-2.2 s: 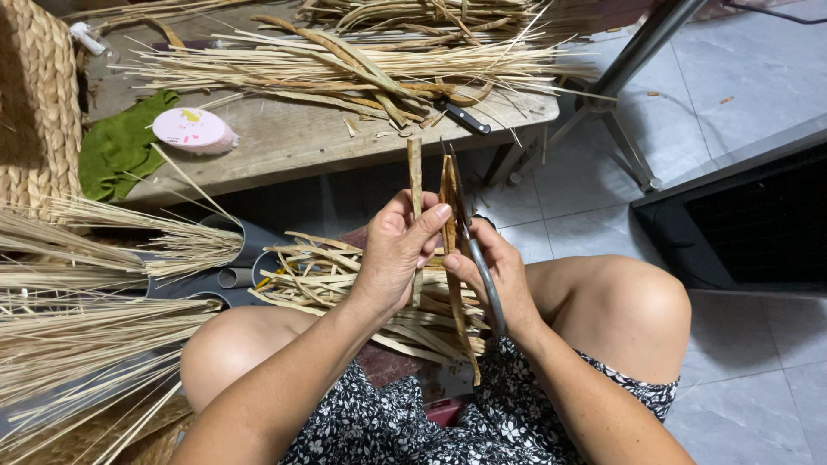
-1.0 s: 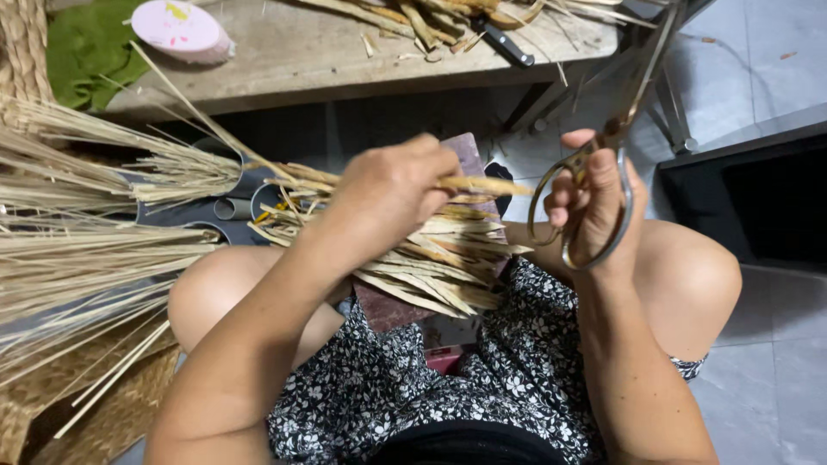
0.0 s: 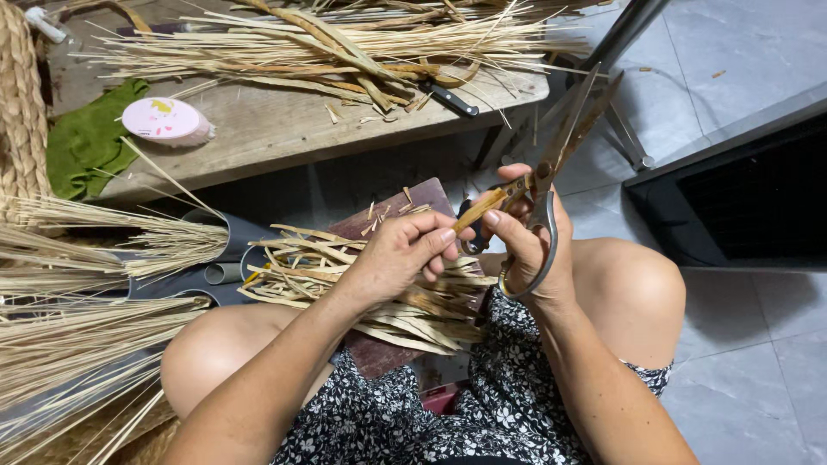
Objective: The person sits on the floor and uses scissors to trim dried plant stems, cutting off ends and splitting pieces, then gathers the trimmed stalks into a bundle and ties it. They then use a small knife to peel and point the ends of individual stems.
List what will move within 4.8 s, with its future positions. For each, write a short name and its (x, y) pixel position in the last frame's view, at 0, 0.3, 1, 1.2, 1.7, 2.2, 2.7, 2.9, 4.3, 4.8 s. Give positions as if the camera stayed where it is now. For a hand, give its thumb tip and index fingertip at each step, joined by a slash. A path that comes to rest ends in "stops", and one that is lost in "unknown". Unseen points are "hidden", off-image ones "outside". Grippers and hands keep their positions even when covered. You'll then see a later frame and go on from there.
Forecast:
large metal scissors: (543, 174) (546, 172) (498, 198) (455, 211) (453, 215) (468, 206) (475, 205) (480, 200) (509, 189) (560, 166)
straight tan dried stem: (420, 252) (428, 264) (432, 249) (431, 244) (436, 249) (435, 247) (451, 255) (470, 280) (411, 221) (409, 273)
left hand: (450, 232)/(467, 238) (452, 232)/(474, 246) (443, 209)/(442, 210) (433, 199)/(430, 203) (435, 203)/(431, 209) (436, 201)/(432, 205) (429, 199)/(450, 182) (426, 204)/(445, 185) (401, 173)/(401, 169) (451, 282)/(446, 272)
right hand: (491, 214)/(505, 172) (493, 216)/(508, 172) (466, 226)/(474, 191) (435, 251)/(444, 210) (432, 254)/(442, 216) (441, 251)/(446, 216) (450, 252)/(443, 212) (457, 249)/(446, 215) (497, 211)/(484, 204) (560, 189)/(525, 180)

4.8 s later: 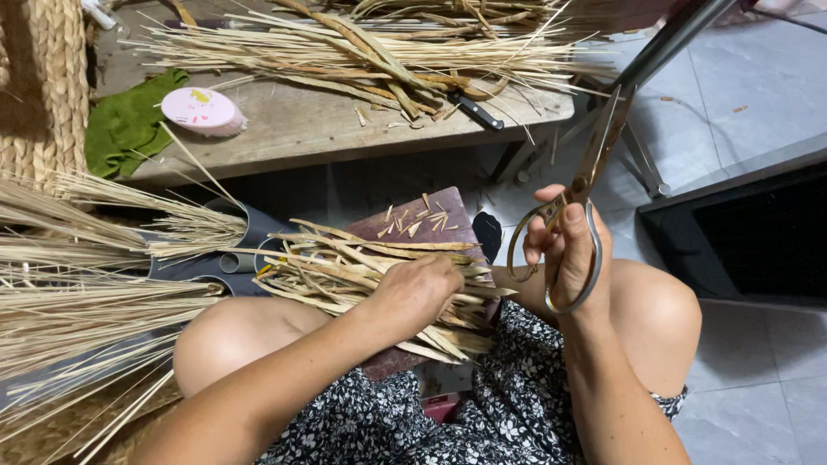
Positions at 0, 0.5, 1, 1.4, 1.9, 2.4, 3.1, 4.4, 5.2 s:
large metal scissors: (580, 185) (566, 192) (560, 193) (540, 195) (544, 196) (553, 188) (549, 199) (505, 220) (518, 212)
pale and golden dried stem: hidden hidden (363, 57) (317, 75) (340, 89) (421, 136) (452, 273) (470, 250) (468, 261)
olive-brown dried stem: hidden hidden hidden hidden hidden (398, 105) (435, 247) (440, 235) (432, 234)
left hand: (461, 290)/(457, 281) (406, 92)/(417, 77) (408, 46)/(410, 48) (400, 60)/(394, 58) (399, 76)/(403, 74) (436, 103)/(435, 100) (481, 228)/(481, 229) (477, 198)/(474, 197) (476, 204)/(476, 196)
right hand: (579, 207)/(544, 196) (563, 211)/(533, 200) (556, 210)/(529, 203) (534, 210)/(510, 205) (536, 211)/(512, 208) (515, 210)/(521, 188) (507, 218)/(520, 188) (478, 231)/(481, 220) (477, 238)/(488, 211)

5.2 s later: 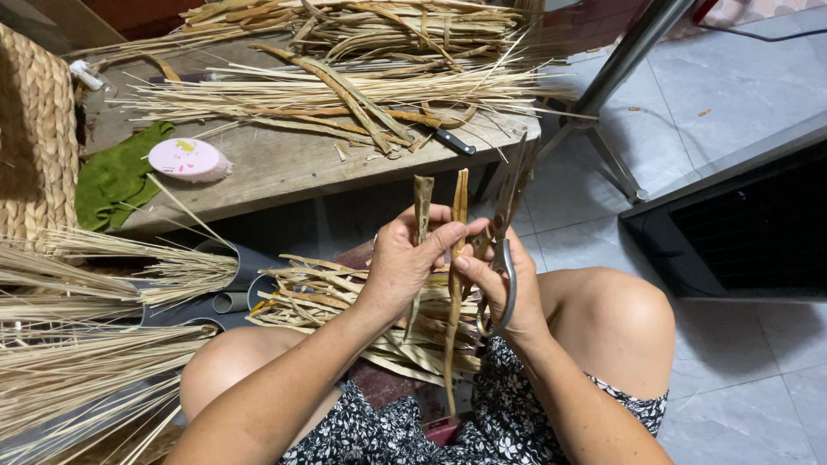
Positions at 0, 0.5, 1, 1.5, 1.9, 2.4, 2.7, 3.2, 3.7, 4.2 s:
large metal scissors: (499, 230) (472, 242) (476, 243) (527, 221) (569, 201) (521, 226) (538, 216) (492, 239) (465, 243) (475, 245)
pale and golden dried stem: (455, 282) (448, 278) (451, 282) (424, 217) (387, 284) hidden hidden hidden hidden hidden
olive-brown dried stem: (417, 258) (413, 262) (416, 263) (378, 218) (340, 277) (403, 252) (429, 298) (440, 282) (448, 288) (460, 290)
left hand: (457, 226)/(457, 218) (449, 222)/(451, 218) (454, 227)/(452, 222) (429, 195)/(428, 187) (426, 292)/(446, 279) (432, 210)/(453, 216) (462, 253)/(477, 277) (451, 225)/(448, 223) (449, 223)/(443, 227) (455, 226)/(449, 230)
right hand: (461, 258)/(470, 232) (451, 268)/(450, 244) (456, 266)/(453, 250) (514, 232)/(503, 229) (566, 220)/(539, 212) (495, 242)/(501, 216) (495, 250)/(509, 214) (464, 258)/(475, 225) (440, 275)/(455, 239) (452, 270)/(458, 250)

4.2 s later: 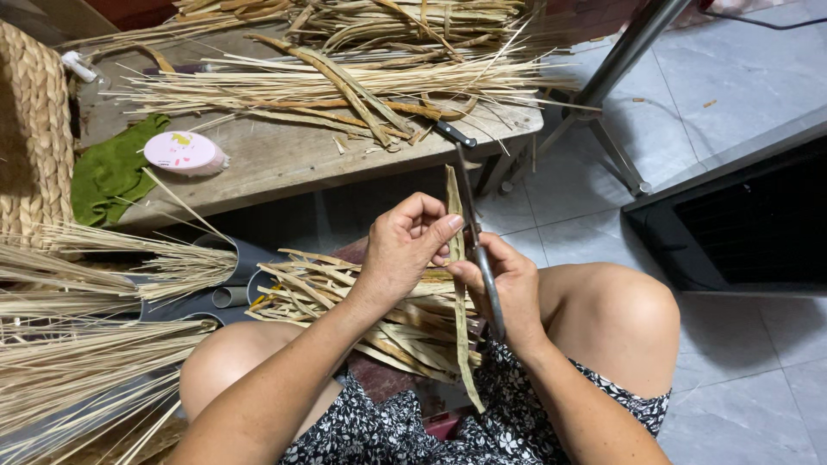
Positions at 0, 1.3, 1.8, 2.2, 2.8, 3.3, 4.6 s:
large metal scissors: (476, 239) (471, 239) (476, 239) (505, 227) (554, 204) (541, 208) (523, 215)
olive-brown dried stem: (460, 284) (452, 293) (462, 294) (439, 266) (379, 284) hidden hidden
curved brown dried stem: (341, 83) (341, 83) (341, 83) (341, 83) (341, 83) (341, 83) (362, 99)
left hand: (456, 220)/(449, 224) (449, 221)/(449, 214) (455, 227)/(453, 218) (452, 211)/(446, 202) (427, 293)/(421, 278) (381, 115)/(390, 98) (387, 113)/(395, 104)
right hand: (453, 264)/(459, 244) (450, 265)/(449, 240) (453, 264)/(454, 249) (491, 240)/(480, 232) (550, 224)/(525, 216) (531, 224)/(512, 220) (513, 229)/(496, 224)

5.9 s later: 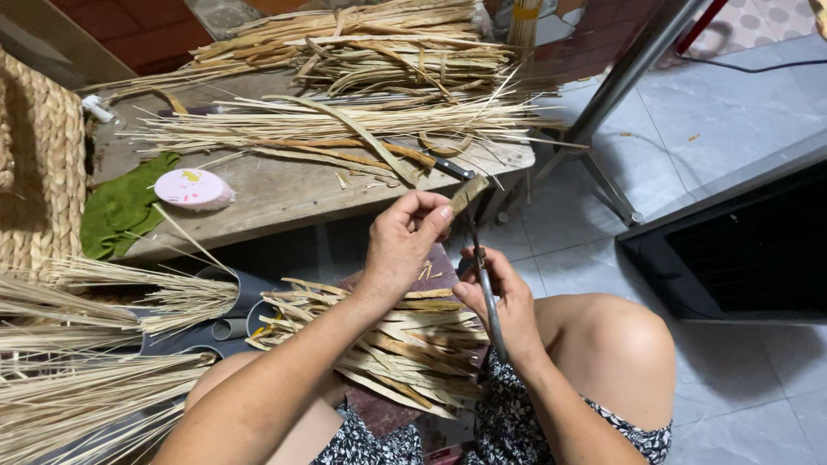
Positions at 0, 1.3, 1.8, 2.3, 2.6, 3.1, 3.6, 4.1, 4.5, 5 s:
large metal scissors: (479, 256) (490, 261) (504, 248) (516, 248) (497, 259) (490, 261) (513, 254) (571, 234) (553, 240) (538, 240)
curved brown dried stem: (420, 245) (472, 276) (465, 277) (472, 284) (470, 275) (472, 280) (441, 268) (365, 318) hidden hidden
curved pale dried stem: (358, 128) (358, 128) (358, 128) (358, 128) (358, 128) (358, 128) (358, 128) (358, 128) (345, 126) (330, 102)
left hand: (447, 213)/(447, 208) (473, 241)/(470, 236) (470, 236)/(478, 235) (470, 237)/(478, 230) (468, 239)/(470, 231) (469, 243)/(473, 238) (464, 238)/(465, 227) (441, 342)/(430, 324) (411, 176)/(420, 170) (393, 91)/(399, 91)
right hand: (456, 285)/(466, 255) (466, 281)/(468, 267) (476, 277)/(474, 250) (475, 279)/(486, 250) (472, 279)/(474, 254) (469, 285)/(470, 268) (500, 270)/(488, 261) (564, 254)/(540, 244) (546, 255)/(528, 247) (529, 256)/(514, 248)

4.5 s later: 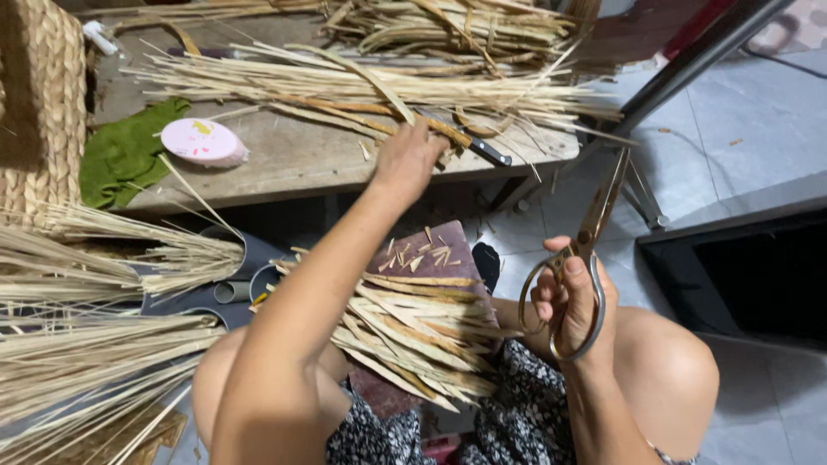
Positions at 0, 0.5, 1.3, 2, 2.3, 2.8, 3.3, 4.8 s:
large metal scissors: (585, 240) (569, 238) (494, 254) (500, 257) (516, 254) (515, 252) (495, 255) (596, 238)
curved pale dried stem: (385, 93) (385, 64) (477, 281) (489, 286) (489, 299) (497, 296) (489, 280) (381, 317)
left hand: (435, 151)/(445, 145) (434, 55)/(440, 56) (471, 225)/(469, 219) (479, 231)/(477, 227) (480, 236)/(485, 219) (482, 242)/(493, 238) (475, 233)/(475, 224) (464, 335)/(465, 306)
right hand: (577, 257)/(555, 244) (558, 255)/(539, 243) (469, 292)/(482, 246) (475, 292)/(480, 263) (479, 289)/(481, 255) (490, 292)/(484, 257) (475, 288)/(477, 256) (593, 262)/(566, 242)

